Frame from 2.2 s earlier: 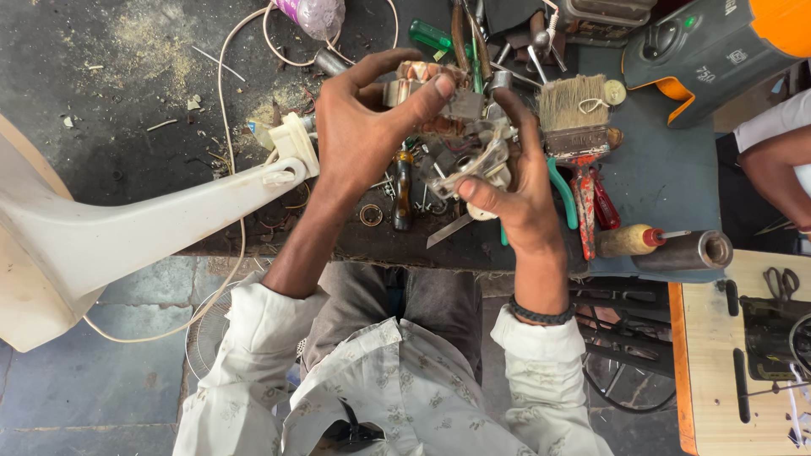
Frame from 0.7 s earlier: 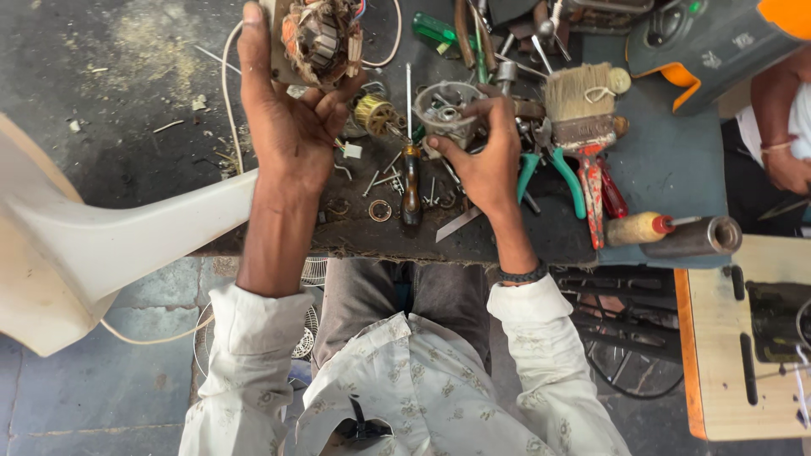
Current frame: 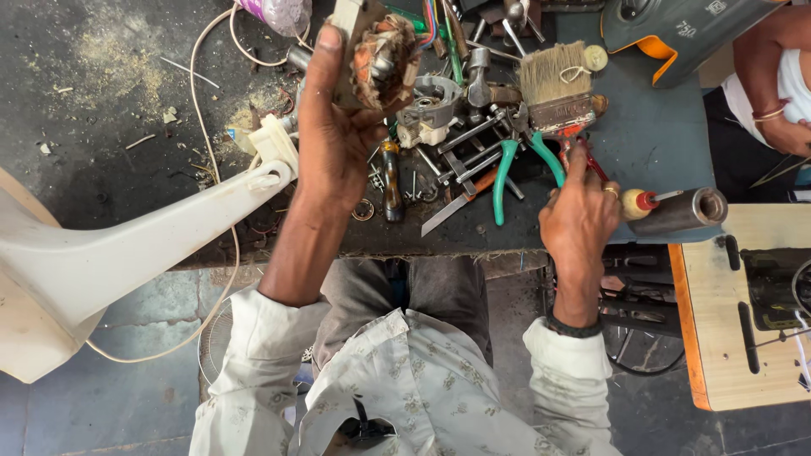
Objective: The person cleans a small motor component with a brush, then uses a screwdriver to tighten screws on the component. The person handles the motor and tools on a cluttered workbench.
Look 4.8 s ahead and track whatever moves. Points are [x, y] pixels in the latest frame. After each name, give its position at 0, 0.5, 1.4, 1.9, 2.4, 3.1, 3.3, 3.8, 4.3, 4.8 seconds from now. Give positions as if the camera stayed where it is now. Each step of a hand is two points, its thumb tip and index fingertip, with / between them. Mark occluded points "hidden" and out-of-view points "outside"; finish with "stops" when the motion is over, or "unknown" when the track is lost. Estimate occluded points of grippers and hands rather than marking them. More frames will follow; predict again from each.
motor stator with copper windings: [375, 57] [410, 52] [441, 39] [452, 38] [468, 52] [457, 69] [448, 69] [438, 72] [430, 100] [446, 120]
paintbrush with worn red handle: [564, 117] [653, 73] [688, 94] [597, 125] [552, 136] [581, 133] [582, 148] [661, 132] [596, 129] [608, 127]
left hand: [324, 52]/[380, 51] [378, 56]/[399, 40] [468, 66]/[412, 10] [470, 41]/[435, 1] [459, 25]/[443, 19] [450, 45]/[420, 39] [448, 86]/[443, 21] [449, 125]/[428, 26] [429, 136]/[451, 99] [434, 136]/[468, 130]
right hand: [561, 197]/[584, 152] [650, 161]/[666, 149] [665, 111]/[684, 113] [572, 148]/[601, 123] [546, 160]/[570, 139] [556, 148]/[581, 126] [556, 152]/[583, 130] [620, 146]/[657, 123] [580, 148]/[611, 115] [580, 140]/[603, 100]

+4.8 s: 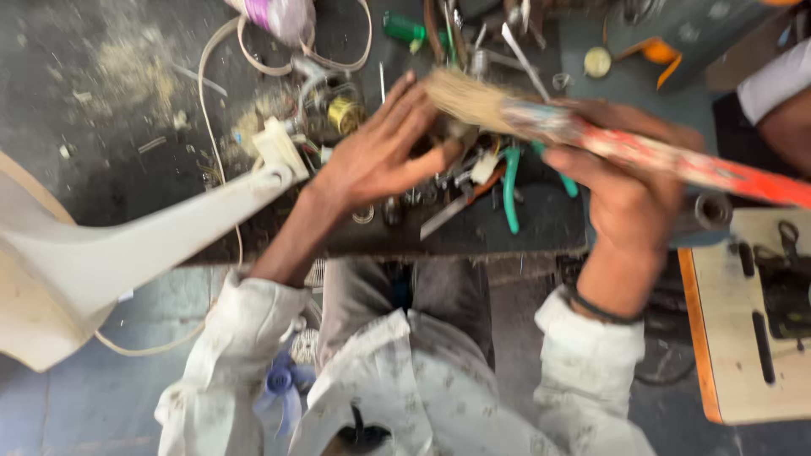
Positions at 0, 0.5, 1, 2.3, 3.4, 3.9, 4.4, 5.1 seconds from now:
motor stator with copper windings: [437, 133] [423, 129] [417, 96] [382, 85] [350, 81] [356, 103] [345, 108] [351, 119]
paintbrush with worn red handle: [577, 129] [617, 116] [488, 183] [485, 166] [465, 169] [508, 151] [547, 164] [502, 179]
left hand: [427, 148]/[457, 141] [426, 164]/[448, 120] [430, 122]/[439, 63] [358, 71]/[372, 49] [312, 51]/[363, 70] [332, 72]/[357, 98] [367, 133]/[308, 37] [379, 165]/[319, 48]
right hand: [562, 145]/[580, 106] [592, 124]/[621, 99] [503, 177]/[519, 159] [490, 179]/[502, 159] [459, 184]/[474, 156] [491, 158]/[507, 133] [524, 176]/[550, 157] [482, 179]/[499, 152]

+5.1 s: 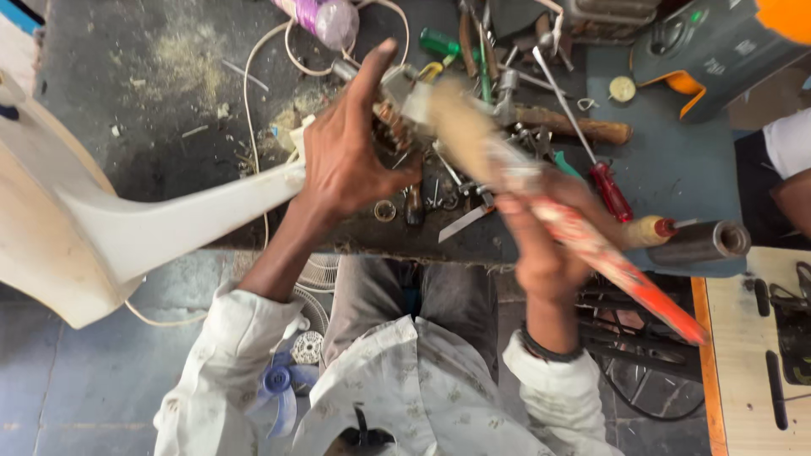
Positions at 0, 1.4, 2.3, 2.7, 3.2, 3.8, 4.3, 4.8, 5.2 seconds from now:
motor stator with copper windings: [398, 117] [268, 23] [197, 107] stops
paintbrush with worn red handle: [532, 190] [570, 179] [568, 158] [479, 139] [492, 135] [384, 168] [362, 169] [344, 152] [351, 161]
left hand: [412, 166]/[377, 49] [290, 51]/[264, 10] [276, 73]/[262, 43] [330, 99]/[336, 80] [320, 112]/[335, 84] [297, 103]/[317, 81] [303, 103]/[321, 81] [307, 101]/[322, 77] [311, 106]/[319, 74]
right hand: [512, 188]/[532, 164] [554, 185]/[577, 165] [548, 173]/[583, 147] [449, 138]/[457, 114] [465, 135]/[478, 108] [370, 171]/[372, 151] [351, 174]/[359, 156] [339, 157]/[348, 131] [342, 161]/[354, 136]

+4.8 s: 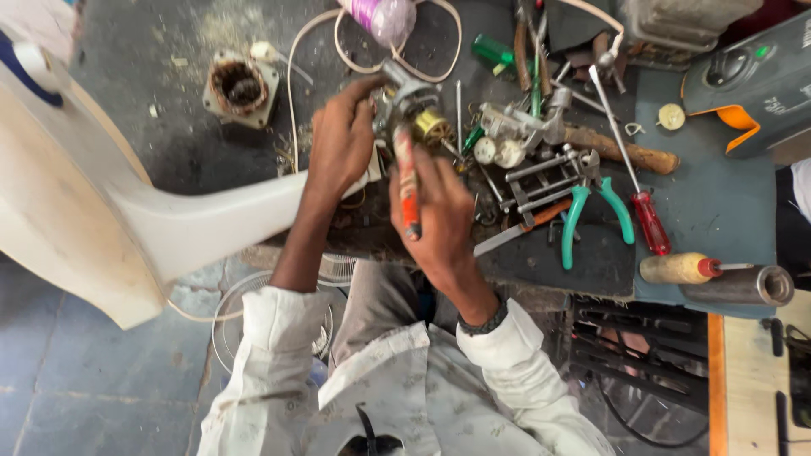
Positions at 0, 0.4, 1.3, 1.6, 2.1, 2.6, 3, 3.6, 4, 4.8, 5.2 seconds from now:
paintbrush with worn red handle: [405, 167] [410, 176] [518, 180] [590, 187] [513, 177] [505, 172] [492, 147] [497, 139] [545, 103] [482, 66] [479, 84]
metal gearbox housing with brass-coloured rotor: [414, 109] [421, 111] [420, 108] [432, 117] [431, 114] [427, 121] [428, 124] [432, 119] [434, 121] [437, 128] [437, 130]
white plastic table fan stand: [146, 231] [146, 231] [154, 221] [173, 214] [167, 211] [163, 214] [161, 212] [164, 208] [171, 213] [173, 213] [176, 218]
left hand: [365, 100]/[383, 75] [368, 106]/[380, 71] [395, 116]/[402, 93] [405, 122]/[410, 98] [403, 127]/[412, 104] [403, 127]/[406, 95] [410, 135]/[412, 109] [411, 132]/[412, 107] [416, 140]/[417, 115] [421, 145]/[418, 118] [420, 146]/[420, 122]
right hand: [398, 171]/[413, 146] [400, 176]/[416, 150] [490, 186]/[500, 163] [554, 182]/[570, 158] [492, 183]/[503, 150] [478, 176]/[496, 148] [479, 156]/[486, 135] [476, 146]/[488, 134] [505, 110]/[525, 70] [457, 96]/[460, 62] [459, 96]/[456, 66]

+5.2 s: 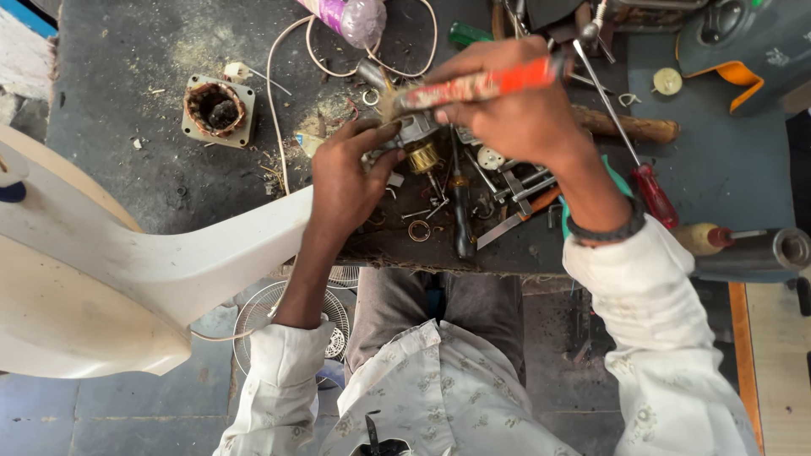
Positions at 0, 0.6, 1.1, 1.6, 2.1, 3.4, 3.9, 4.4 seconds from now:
grey metal motor end cover: [495, 124] [495, 124] [495, 124] [495, 124] [495, 124] [520, 166] [513, 168] [520, 173]
paintbrush with worn red handle: [450, 91] [499, 184] [444, 234] [424, 255] [619, 258] [670, 260] [648, 212] [572, 231]
metal gearbox housing with brass-coloured rotor: [416, 136] [409, 129] [405, 132] [409, 133] [425, 153] stops
white plastic table fan stand: [152, 266] [135, 258] [131, 261] [129, 262] [107, 248] stops
left hand: [400, 154]/[397, 129] [385, 143]/[386, 115] [384, 141]/[387, 111] [379, 143]/[384, 111] [497, 167]/[494, 126] [508, 199]/[554, 83] [505, 210]/[543, 89] [504, 207]/[547, 92]
right hand: [430, 105]/[423, 75] [472, 185]/[478, 164] [434, 231]/[446, 213] [416, 254]/[425, 239] [601, 257]/[622, 249] [644, 258]/[673, 244] [614, 212]/[643, 185] [555, 232]/[571, 204]

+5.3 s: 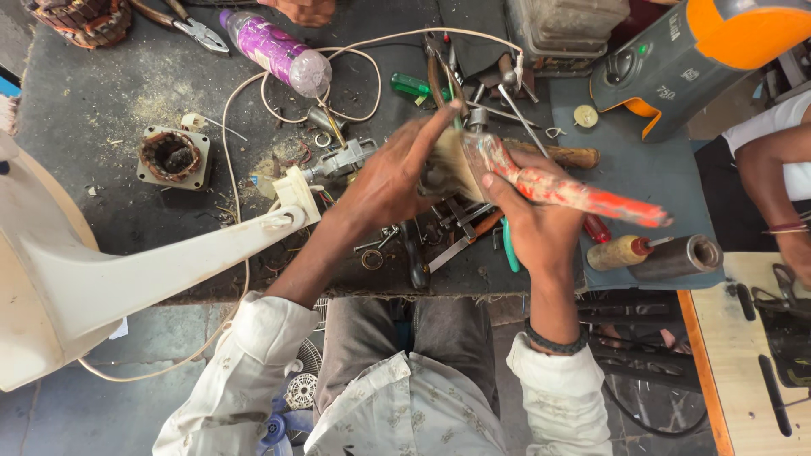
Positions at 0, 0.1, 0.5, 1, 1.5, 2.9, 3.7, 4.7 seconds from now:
grey metal motor end cover: [437, 165] [433, 154] [417, 138] [420, 140] [422, 135] [340, 123] [182, 116] [197, 142]
paintbrush with worn red handle: [513, 175] [514, 164] [486, 141] [448, 146] [468, 145] [429, 77] [413, 62] [228, 189]
left hand: [441, 199]/[452, 97] [434, 189]/[451, 87] [421, 169]/[426, 57] [420, 170]/[432, 63] [418, 169]/[437, 67] [375, 131]/[267, 57] [217, 110]/[151, 110] [163, 124]/[190, 115]
right hand: [490, 176]/[500, 151] [475, 168]/[485, 134] [453, 149]/[454, 119] [436, 149]/[440, 132] [448, 129]/[440, 106] [377, 99]/[386, 63] [368, 75]/[385, 48] [227, 187]/[212, 150]

